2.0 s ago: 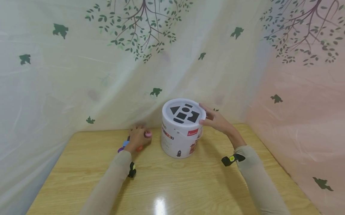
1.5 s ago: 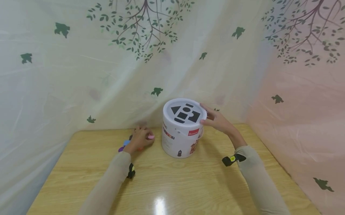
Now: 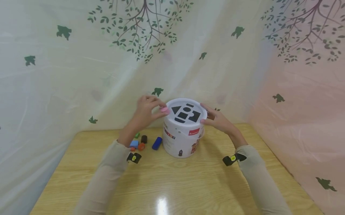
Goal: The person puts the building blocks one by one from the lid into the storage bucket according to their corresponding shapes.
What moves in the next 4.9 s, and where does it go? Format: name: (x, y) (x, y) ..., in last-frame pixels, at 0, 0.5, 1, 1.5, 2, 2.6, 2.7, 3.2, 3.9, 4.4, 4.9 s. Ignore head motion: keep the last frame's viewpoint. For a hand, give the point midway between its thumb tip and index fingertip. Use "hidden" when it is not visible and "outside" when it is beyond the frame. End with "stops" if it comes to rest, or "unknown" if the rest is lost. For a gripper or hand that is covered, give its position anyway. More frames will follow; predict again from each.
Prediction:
pink block: (164, 110) (179, 114) (180, 118) (182, 119) (182, 119) hidden hidden hidden hidden hidden hidden
left hand: (168, 111) (180, 115) (183, 118) (183, 118) (183, 118) (181, 116) (180, 116) (173, 112) (158, 117) (158, 129) (160, 137)

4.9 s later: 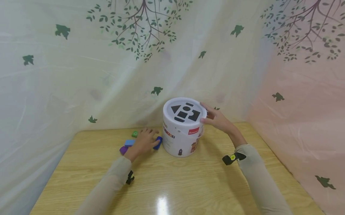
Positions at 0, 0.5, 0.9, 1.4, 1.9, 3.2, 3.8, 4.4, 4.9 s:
dark blue cylinder block: (158, 143) (158, 141) (157, 141) (156, 141) (156, 142) (152, 128) (154, 105) (176, 98) (186, 102)
left hand: (160, 136) (161, 140) (159, 140) (158, 141) (157, 143) (154, 129) (155, 106) (177, 98) (187, 101)

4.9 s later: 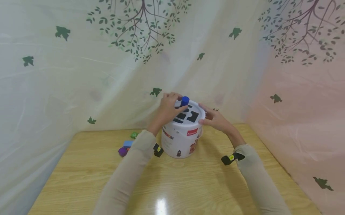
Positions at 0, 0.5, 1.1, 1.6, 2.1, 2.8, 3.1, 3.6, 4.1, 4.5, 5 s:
left hand: (186, 102) (188, 103) (186, 105) (185, 106) (184, 105) (170, 101) (157, 104) (142, 119) (140, 140) (140, 145) (142, 146)

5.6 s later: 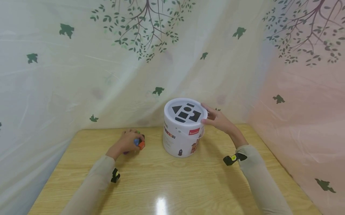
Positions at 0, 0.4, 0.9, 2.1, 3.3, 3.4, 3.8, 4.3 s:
orange block: (142, 145) (142, 145) (143, 142) (174, 99) (190, 100) (190, 101) (190, 102) hidden
left hand: (142, 145) (143, 147) (144, 144) (175, 101) (190, 101) stops

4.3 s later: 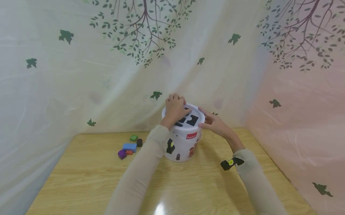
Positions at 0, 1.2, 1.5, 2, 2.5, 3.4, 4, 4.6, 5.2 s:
dark brown cylinder block: (139, 143) (139, 143) (139, 143) (139, 143) (141, 142) (145, 144) (143, 140) (145, 121) (165, 102)
left hand: (188, 107) (147, 122) (142, 133) (139, 142) (142, 143) (146, 145) (146, 141) (148, 122) (167, 103)

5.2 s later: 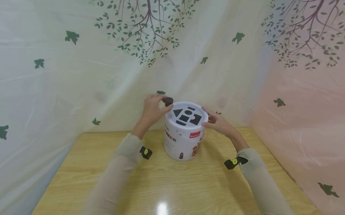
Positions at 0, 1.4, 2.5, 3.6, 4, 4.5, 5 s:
dark brown cylinder block: (169, 102) (190, 108) hidden hidden hidden hidden hidden
left hand: (170, 102) (192, 107) (190, 107) (142, 119) (140, 131) (140, 135) (143, 138)

